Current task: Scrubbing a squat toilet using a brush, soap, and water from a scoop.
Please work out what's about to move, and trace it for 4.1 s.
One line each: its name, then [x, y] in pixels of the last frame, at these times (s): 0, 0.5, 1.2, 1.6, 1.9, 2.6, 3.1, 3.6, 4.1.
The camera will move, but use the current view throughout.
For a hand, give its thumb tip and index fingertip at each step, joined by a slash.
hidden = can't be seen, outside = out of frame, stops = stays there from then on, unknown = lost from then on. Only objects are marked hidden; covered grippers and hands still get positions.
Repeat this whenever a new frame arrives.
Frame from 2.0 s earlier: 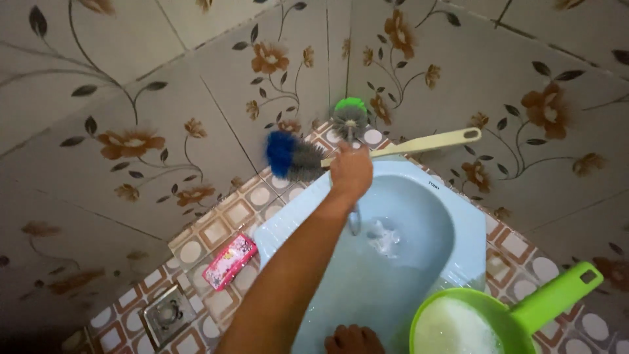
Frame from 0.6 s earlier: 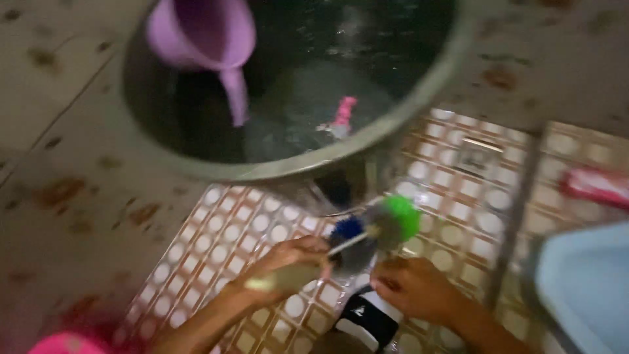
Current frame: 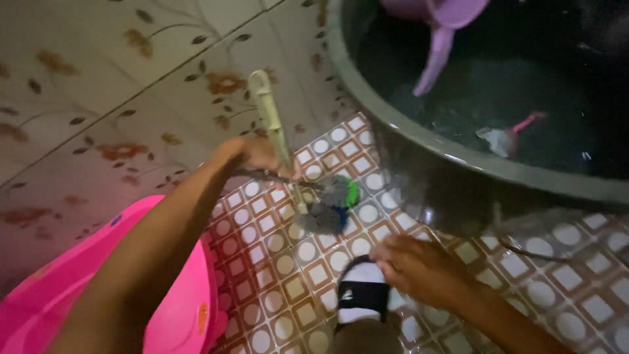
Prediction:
pair of toilet brushes with blue and green tips: [305, 185] [307, 144] [323, 125] [322, 150] [322, 150] hidden hidden hidden hidden
left hand: [291, 176]/[290, 182] [311, 126]/[305, 123] [324, 100]/[316, 99] [407, 267]/[402, 270] [614, 349]/[616, 340] outside outside outside outside
right hand: [380, 267]/[372, 258] [330, 185]/[322, 168] [347, 197]/[339, 189] [445, 256]/[435, 246] [626, 352]/[625, 320] outside outside outside outside

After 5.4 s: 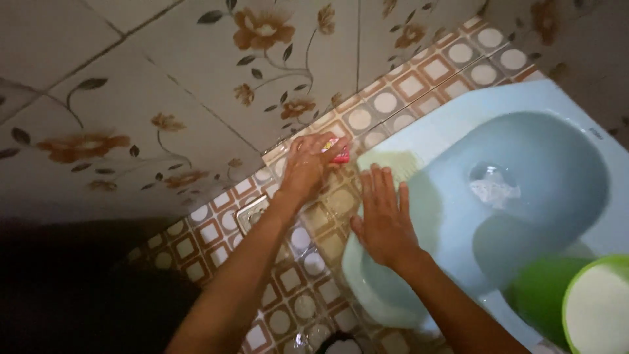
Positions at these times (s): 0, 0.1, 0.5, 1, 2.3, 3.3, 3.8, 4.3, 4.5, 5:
pink hand scrub brush: [332, 149] [339, 162] [343, 174] [286, 156] [420, 90] [545, 173] [498, 87] [470, 34] [422, 55] [394, 99]
green water scoop: [590, 307] [590, 307] [590, 307] [590, 307] [590, 307] [576, 273] [559, 110] [582, 18] [570, 26] [602, 60]
left hand: [341, 166]/[347, 142] [343, 181]/[349, 155] [343, 191]/[351, 167] [293, 166]/[295, 150] [421, 102]/[430, 84] [573, 191]/[576, 148] [565, 128]/[571, 121] [459, 45]/[470, 42] [420, 72]/[422, 52] [402, 108]/[395, 87]
right hand: [354, 214]/[366, 174] [354, 211]/[366, 172] [353, 211]/[367, 171] [343, 212]/[363, 168] [344, 200]/[360, 164] outside outside [611, 35]/[623, 76] [604, 28]/[625, 73] outside

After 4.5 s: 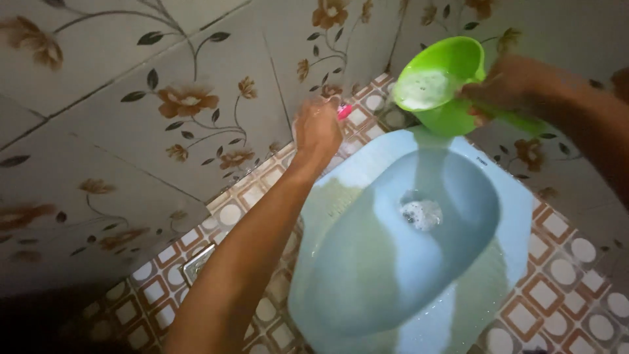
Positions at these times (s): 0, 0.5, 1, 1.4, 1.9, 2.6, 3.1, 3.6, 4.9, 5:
pink hand scrub brush: [340, 110] [322, 148] [421, 182] [459, 217] [456, 243] [558, 350] outside hidden hidden hidden
green water scoop: [444, 86] [473, 109] [598, 220] [611, 252] [573, 252] stops
purple long-handled brush: outside outside outside outside outside outside [593, 326] [288, 207] [284, 156] [300, 145]
left hand: [340, 124]/[339, 108] [329, 154]/[322, 137] [420, 192]/[428, 172] [459, 228]/[466, 203] [452, 255]/[464, 232] outside/[566, 332] [502, 335]/[490, 325] [273, 248]/[271, 219] [280, 184]/[277, 174] [287, 179]/[284, 163]
right hand: [457, 91]/[478, 122] [502, 113]/[519, 151] outside outside outside outside [564, 273]/[552, 241] [336, 213]/[334, 184] [311, 215]/[312, 186] [313, 216]/[313, 185]

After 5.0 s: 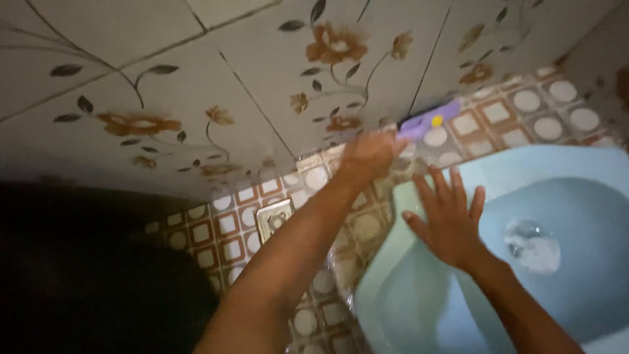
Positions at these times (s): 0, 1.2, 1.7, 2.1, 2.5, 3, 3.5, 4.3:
purple long-handled brush: [423, 125] [308, 167] [327, 156] [328, 154] [392, 133] [378, 139] [548, 69] [529, 78]
left hand: [386, 158]/[389, 139] [287, 176]/[268, 207] [303, 161]/[288, 199] [312, 157]/[293, 197] [367, 152]/[352, 146] [352, 167]/[367, 148] [515, 96]/[531, 79] [491, 105]/[511, 83]
right hand: [408, 208]/[418, 174] [406, 210]/[416, 177] [406, 213]/[416, 176] [402, 212]/[412, 176] [404, 211]/[415, 176] [459, 186]/[469, 155] [470, 171]/[485, 148] [475, 169]/[485, 145]

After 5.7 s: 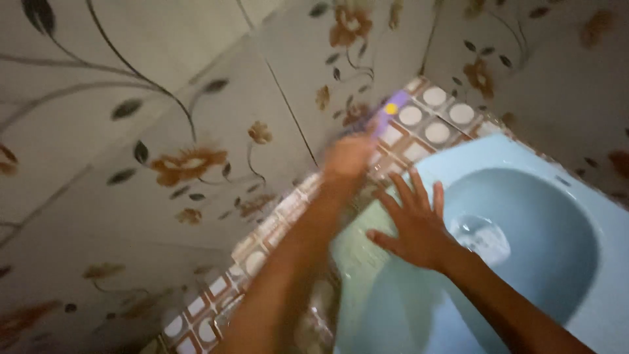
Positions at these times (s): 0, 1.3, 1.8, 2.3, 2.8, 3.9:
purple long-handled brush: [386, 115] [327, 170] [239, 264] [311, 183] [259, 258] [322, 232]
left hand: [373, 142]/[375, 123] [315, 206]/[318, 188] [220, 306]/[223, 273] [298, 218]/[300, 194] [251, 296]/[246, 259] [319, 271]/[313, 232]
right hand: [367, 232]/[376, 191] [364, 235]/[360, 205] [343, 281]/[334, 239] [338, 276]/[334, 233] [340, 283]/[334, 236] [339, 279]/[347, 221]

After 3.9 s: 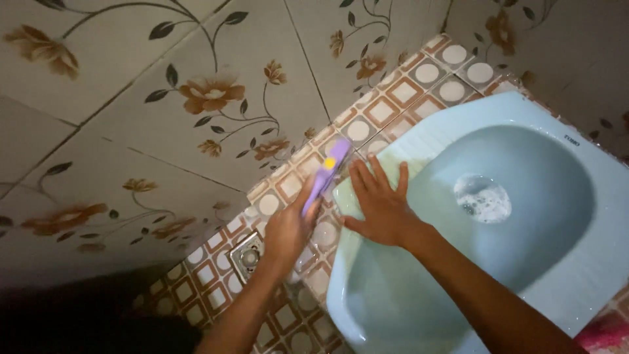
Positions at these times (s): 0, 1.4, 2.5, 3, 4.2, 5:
purple long-handled brush: [325, 172] [326, 167] [311, 179] [407, 102] [458, 81] [470, 83]
left hand: [320, 205]/[318, 173] [308, 196]/[308, 169] [297, 191]/[305, 171] [387, 116]/[393, 103] [433, 81]/[443, 75] [455, 91]/[450, 90]
right hand: [339, 218]/[351, 168] [350, 192]/[370, 158] [388, 151]/[424, 130] [394, 140]/[424, 116] stops

